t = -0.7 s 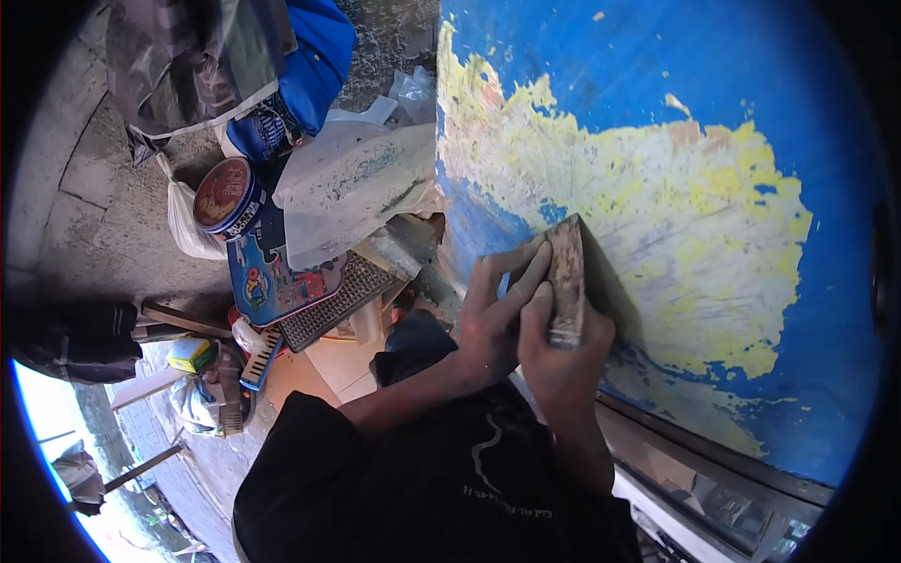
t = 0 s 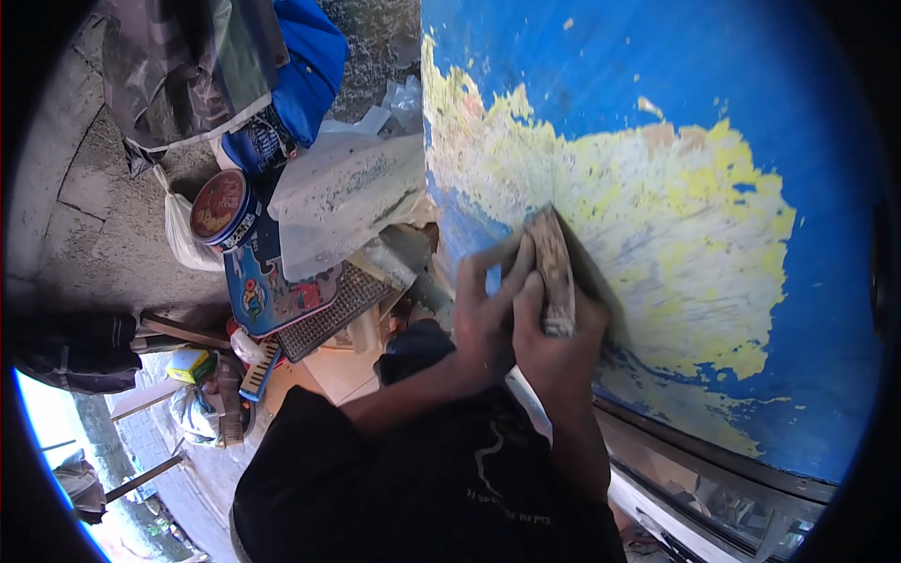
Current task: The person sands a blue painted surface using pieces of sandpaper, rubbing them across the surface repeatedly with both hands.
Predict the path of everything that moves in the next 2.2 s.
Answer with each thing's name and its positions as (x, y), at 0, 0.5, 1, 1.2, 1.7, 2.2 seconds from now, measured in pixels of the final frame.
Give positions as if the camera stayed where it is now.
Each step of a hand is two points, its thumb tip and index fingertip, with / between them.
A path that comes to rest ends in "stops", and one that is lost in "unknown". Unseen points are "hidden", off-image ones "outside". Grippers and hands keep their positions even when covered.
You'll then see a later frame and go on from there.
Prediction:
worn folded sandpaper piece: (552, 269) (545, 255) (546, 264) (552, 293) (549, 258) (558, 270)
left hand: (545, 304)/(545, 256) (533, 292)/(526, 240) (529, 286)/(522, 230) (532, 308)/(535, 255) (526, 294)/(524, 241) (532, 300)/(534, 246)
right hand: (542, 292)/(546, 270) (529, 279)/(535, 254) (526, 285)/(535, 263) (525, 298)/(537, 273) (521, 279)/(527, 258) (537, 288)/(545, 265)

